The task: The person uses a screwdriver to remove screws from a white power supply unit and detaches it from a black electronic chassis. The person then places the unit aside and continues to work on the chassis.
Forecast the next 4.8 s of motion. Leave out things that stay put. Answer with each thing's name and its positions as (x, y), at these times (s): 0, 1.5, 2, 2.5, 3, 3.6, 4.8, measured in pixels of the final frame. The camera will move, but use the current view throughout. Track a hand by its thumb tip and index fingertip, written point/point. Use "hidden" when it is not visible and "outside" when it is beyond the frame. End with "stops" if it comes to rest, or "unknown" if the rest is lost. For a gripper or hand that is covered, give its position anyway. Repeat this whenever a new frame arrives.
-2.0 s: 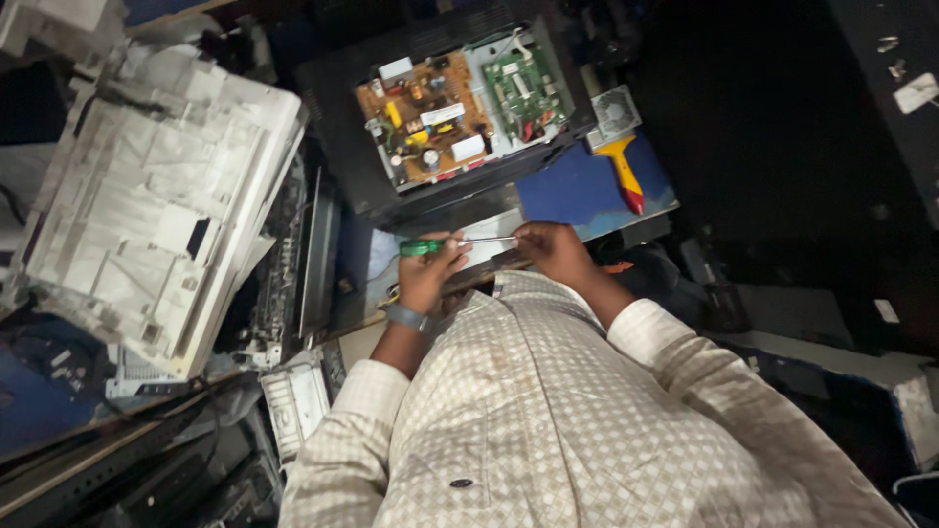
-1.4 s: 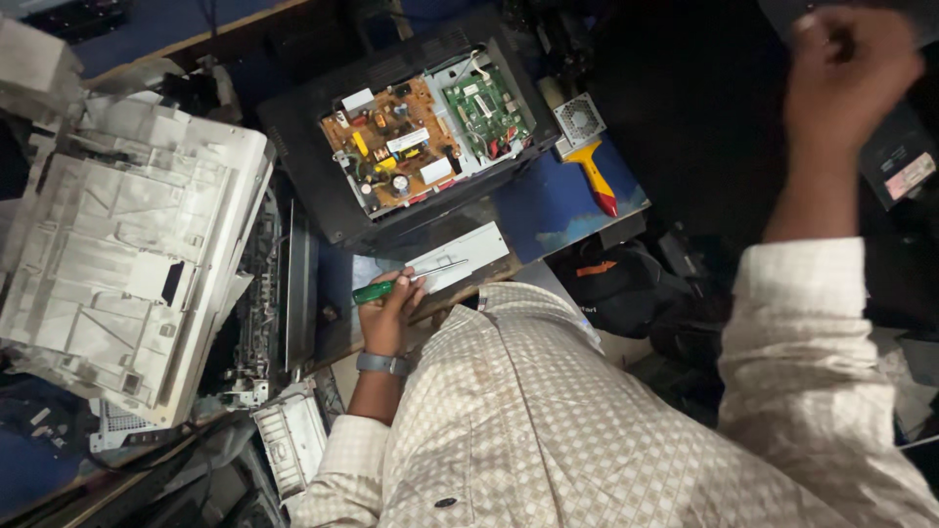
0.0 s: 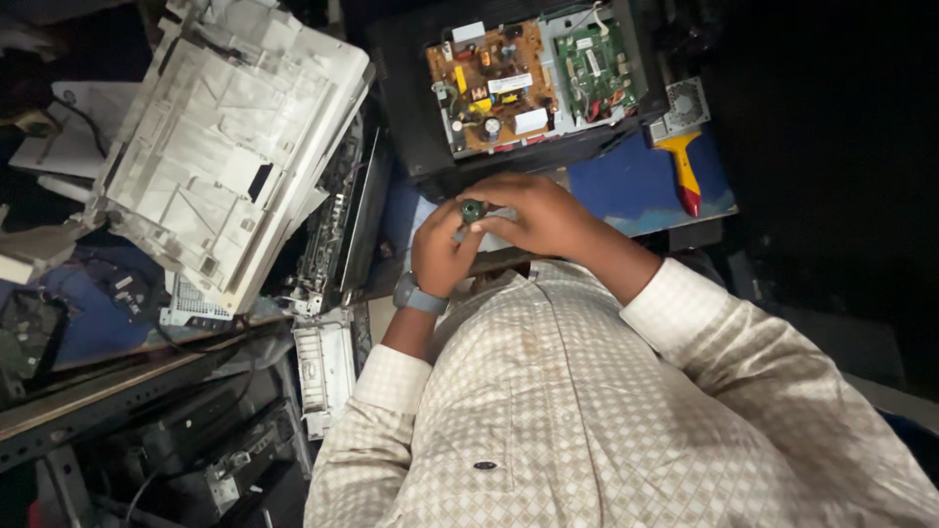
green-handled screwdriver: (471, 213) (470, 234) (472, 240) (461, 246) hidden hidden hidden
left hand: (482, 222)/(480, 204) (483, 241)/(473, 226) (483, 242)/(472, 231) (482, 242)/(468, 205) (480, 261)/(482, 252) (486, 257)/(485, 249) (485, 242)/(480, 237)
right hand: (480, 229)/(466, 195) (482, 245)/(459, 221) (483, 253)/(462, 227) (474, 252)/(455, 226) (542, 249)/(531, 205) stops

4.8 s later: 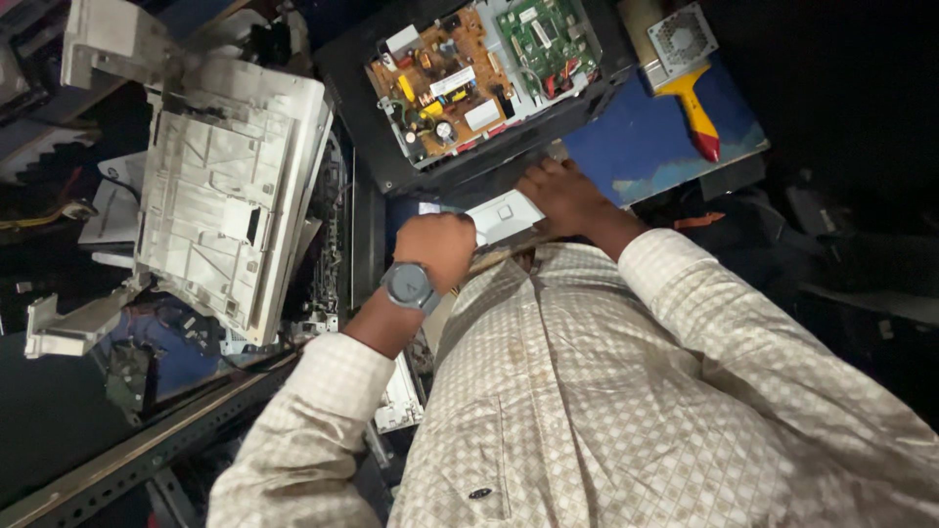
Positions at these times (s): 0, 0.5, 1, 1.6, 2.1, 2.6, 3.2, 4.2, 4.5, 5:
green-handled screwdriver: hidden hidden hidden hidden hidden hidden (560, 232) (437, 216) (438, 218) (433, 230)
left hand: (462, 241)/(458, 236) (473, 195)/(460, 169) (458, 229)/(459, 213) (448, 240)/(452, 236) (456, 254)/(462, 250) (450, 267)/(457, 264) (467, 243)/(475, 229) (462, 227)/(464, 221) stops
right hand: (538, 234)/(520, 189) (479, 251)/(474, 234) (452, 246)/(440, 233) (581, 243)/(586, 235) (600, 231)/(604, 229) (583, 214)/(585, 203) (552, 248)/(547, 222) (436, 237)/(428, 202) (438, 238)/(430, 204) (433, 250)/(416, 212)

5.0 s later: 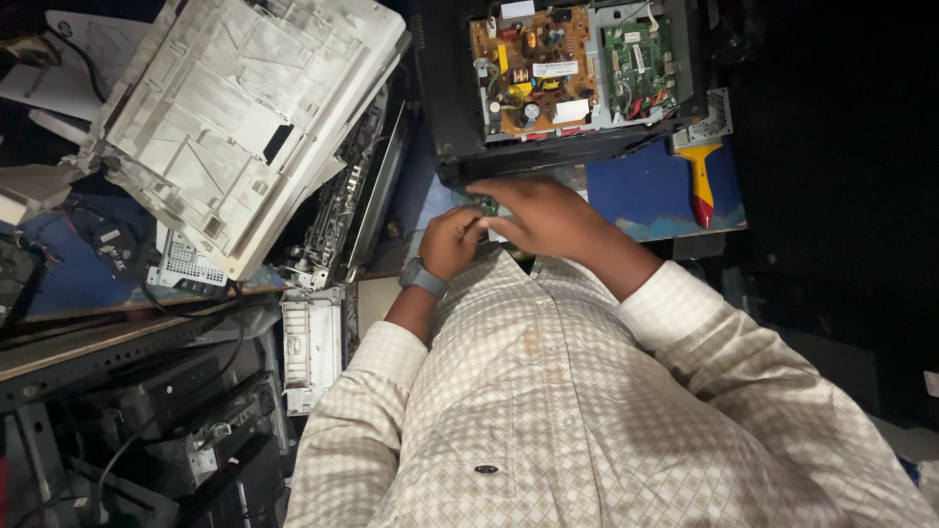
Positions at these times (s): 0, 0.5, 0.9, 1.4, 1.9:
right hand: (482, 228)/(474, 186) (499, 237)/(480, 226) (488, 235)/(480, 223) (492, 236)/(474, 223) (484, 238)/(481, 210)

